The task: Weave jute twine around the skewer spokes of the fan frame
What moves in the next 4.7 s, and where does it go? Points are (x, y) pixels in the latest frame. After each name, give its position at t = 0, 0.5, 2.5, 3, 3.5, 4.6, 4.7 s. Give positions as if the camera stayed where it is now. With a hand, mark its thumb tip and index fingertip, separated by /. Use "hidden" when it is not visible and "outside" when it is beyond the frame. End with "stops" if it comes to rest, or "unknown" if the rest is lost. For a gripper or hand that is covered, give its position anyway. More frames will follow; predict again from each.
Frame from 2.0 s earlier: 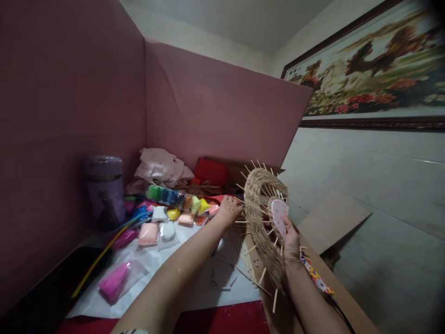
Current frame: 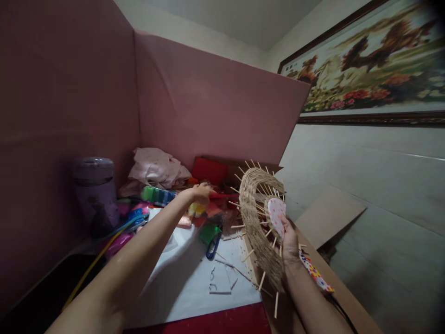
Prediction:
woven jute fan frame with skewer spokes: (265, 218) (265, 217) hidden (264, 218) (262, 215) (251, 207) (251, 208)
red felt sheet: (221, 196) (211, 159) (211, 181) stops
long multicolored clay pack: (161, 197) (161, 197) (196, 206) (191, 221) stops
left hand: (209, 202)/(216, 197) (192, 158)/(197, 150) (201, 207)/(204, 194) (194, 205)/(193, 190) (207, 236)/(210, 230) (201, 235)/(204, 226) (201, 236)/(203, 227)

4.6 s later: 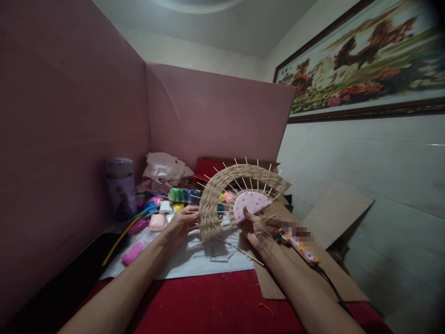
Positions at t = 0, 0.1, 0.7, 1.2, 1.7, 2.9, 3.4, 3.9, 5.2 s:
woven jute fan frame with skewer spokes: (243, 193) (243, 193) (243, 196) (240, 196) (235, 195) (236, 196) (244, 189) (233, 191) (237, 190)
left hand: (201, 215)/(205, 210) (202, 216)/(203, 211) (196, 210)/(199, 206) (191, 209)/(193, 204) (187, 206)/(188, 201) (181, 203)/(193, 196) (179, 195)/(177, 205) (200, 228)/(202, 229) (200, 215)/(199, 219)
right hand: (242, 207)/(247, 204) (242, 208)/(247, 204) (241, 210)/(243, 206) (240, 211)/(240, 211) (246, 205)/(246, 206) (248, 206)/(249, 206) (256, 202)/(255, 202) (244, 207)/(244, 205) (250, 204)/(250, 203)

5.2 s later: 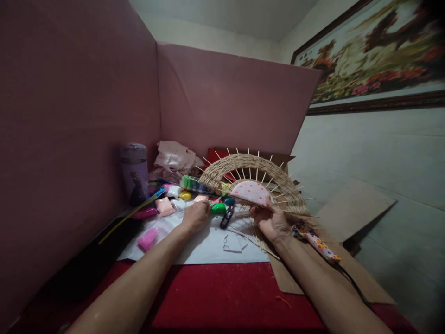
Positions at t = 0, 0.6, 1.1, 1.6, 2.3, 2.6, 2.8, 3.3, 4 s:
woven jute fan frame with skewer spokes: (252, 181) (254, 180) (258, 179) (263, 175) (267, 173) (266, 174) (264, 174) stops
long multicolored clay pack: (204, 187) (204, 187) (204, 187) (204, 187) (213, 186) (220, 187) stops
lilac pipe cleaner: hidden (218, 199) (200, 178) (178, 147) (180, 165) stops
bunch of blue and pink pipe cleaners: (160, 189) (160, 189) (160, 189) (160, 189) (160, 189) (160, 189) (160, 189) (160, 189) (173, 179)
left hand: (211, 205)/(210, 208) (209, 201)/(207, 213) (175, 177)/(176, 191) (162, 161)/(167, 168) (202, 186)/(209, 175) (210, 184)/(216, 181) (215, 184)/(222, 181) (197, 182)/(200, 179) (194, 188)/(193, 185)
right hand: (265, 196)/(265, 195) (269, 195)/(268, 193) (271, 195)/(271, 193) (275, 194)/(276, 191) (279, 192)/(278, 191) (276, 193)/(277, 190) (276, 193)/(276, 189) stops

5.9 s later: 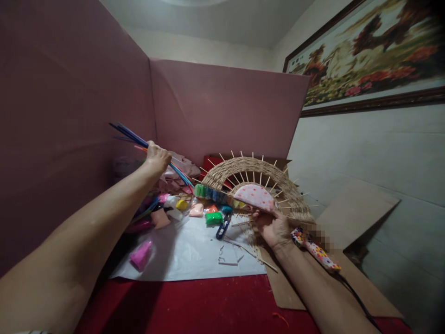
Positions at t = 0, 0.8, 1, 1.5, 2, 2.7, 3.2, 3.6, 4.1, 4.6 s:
bunch of blue and pink pipe cleaners: (154, 152) (155, 146) (167, 158) (173, 183) (171, 191) (169, 180) (172, 185) (176, 185) stops
left hand: (175, 161)/(170, 159) (174, 151)/(171, 153) (176, 158)/(175, 160) (181, 178)/(180, 174) (190, 189)/(188, 174) (174, 180)/(168, 181) (178, 189)/(170, 184) (172, 182)/(170, 180) (173, 181)/(172, 181) (178, 190)/(178, 189)

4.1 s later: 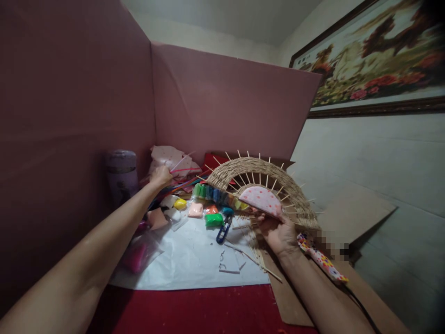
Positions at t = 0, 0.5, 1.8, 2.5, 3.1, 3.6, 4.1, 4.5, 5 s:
woven jute fan frame with skewer spokes: (261, 186) (261, 185) (261, 185) (263, 185) (238, 200) (234, 202) (231, 204) stops
bunch of blue and pink pipe cleaners: (175, 184) (176, 185) hidden (166, 168) stops
left hand: (172, 178)/(171, 178) (177, 188)/(177, 187) unknown
right hand: (275, 205)/(273, 200) (275, 205)/(274, 199) (275, 204)/(273, 199) (276, 204)/(273, 200) (246, 213)/(246, 210) (246, 216)/(236, 220) (240, 225)/(234, 235) (244, 218)/(245, 230) (246, 220)/(249, 230)

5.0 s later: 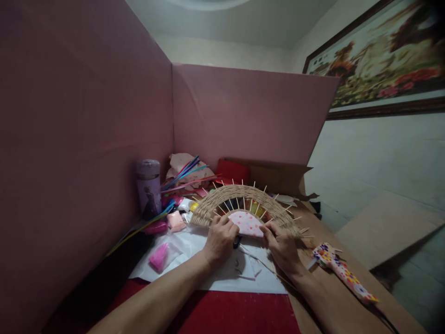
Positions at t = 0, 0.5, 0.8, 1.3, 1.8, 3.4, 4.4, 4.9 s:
yellow clay packet: (194, 207) (194, 207) (194, 207) (194, 207) (194, 207) (198, 207) (196, 177) (222, 185)
left hand: (238, 232)/(236, 236) (238, 232)/(236, 241) (234, 230)/(238, 237) (238, 230)/(237, 239) (233, 225)/(235, 232) (196, 207)/(200, 204) (199, 175)/(196, 173) (221, 177)/(220, 182)
right hand: (261, 227)/(264, 236) (261, 230)/(263, 239) (264, 231)/(260, 226) (261, 229)/(260, 234) (243, 247)/(237, 252) (246, 249)/(242, 252) (246, 249)/(246, 257) (244, 252)/(244, 262)

